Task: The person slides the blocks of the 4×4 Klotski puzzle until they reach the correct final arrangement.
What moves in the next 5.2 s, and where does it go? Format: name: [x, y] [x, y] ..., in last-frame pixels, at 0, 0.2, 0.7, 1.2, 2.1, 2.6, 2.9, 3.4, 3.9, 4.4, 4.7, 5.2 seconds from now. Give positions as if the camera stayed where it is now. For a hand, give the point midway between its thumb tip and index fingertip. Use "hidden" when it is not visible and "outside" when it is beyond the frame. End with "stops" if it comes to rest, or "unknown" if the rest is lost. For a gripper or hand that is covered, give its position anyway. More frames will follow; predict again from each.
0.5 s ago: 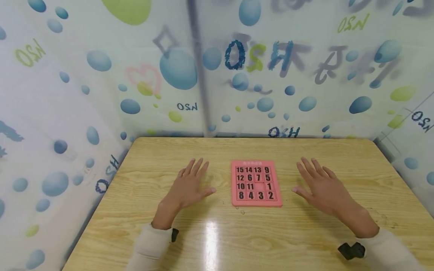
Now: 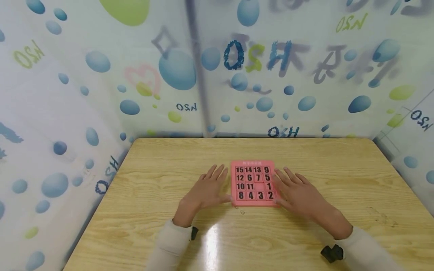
pink number 11 tile: [250, 187] [250, 187] [250, 187] [250, 187] [255, 187] [259, 187] stops
right hand: [271, 188] [265, 191] [254, 196] [247, 200] [251, 200] [256, 199] [257, 199] [243, 199] [237, 201] [238, 200] [239, 200] [243, 200]

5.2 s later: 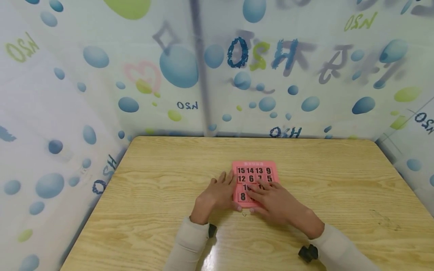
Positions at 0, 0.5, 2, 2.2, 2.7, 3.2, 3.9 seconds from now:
right hand: [245, 201] [249, 201] [238, 191] [238, 192] [238, 194] [237, 197] [238, 199]

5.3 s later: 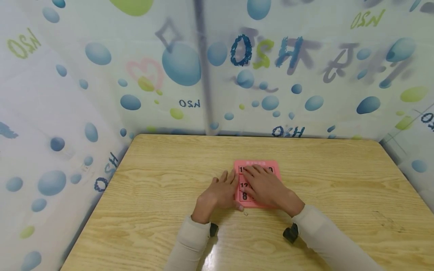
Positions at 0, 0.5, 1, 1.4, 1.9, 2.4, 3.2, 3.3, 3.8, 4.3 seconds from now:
pink number 14 tile: [252, 170] [252, 170] [252, 170] [252, 170] [252, 170] [252, 170] [249, 170] [248, 170] [244, 170] [243, 170]

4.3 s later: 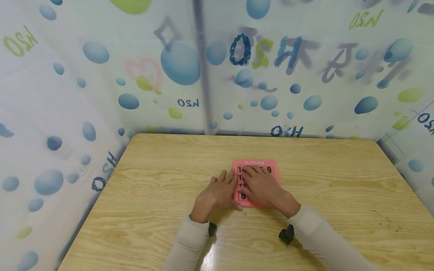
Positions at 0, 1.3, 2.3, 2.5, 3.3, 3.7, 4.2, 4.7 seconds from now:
right hand: [236, 181] [252, 180] [246, 180] [245, 181] [257, 177] [261, 176] [260, 178] [256, 179]

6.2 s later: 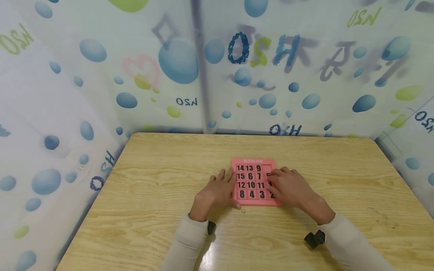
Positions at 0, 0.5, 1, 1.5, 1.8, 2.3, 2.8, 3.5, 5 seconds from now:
right hand: [263, 184] [263, 181] [262, 179] [263, 177] [264, 176] [264, 175] [268, 187] [267, 190] [267, 184]

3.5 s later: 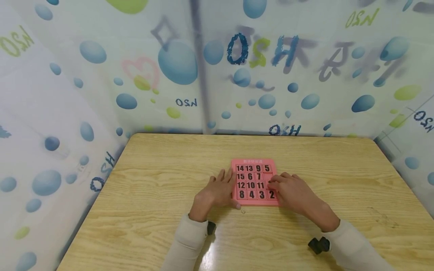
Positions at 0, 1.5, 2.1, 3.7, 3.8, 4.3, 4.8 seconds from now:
right hand: [267, 190] [267, 184] [267, 185] [270, 198] [270, 198] [270, 194] [269, 193]

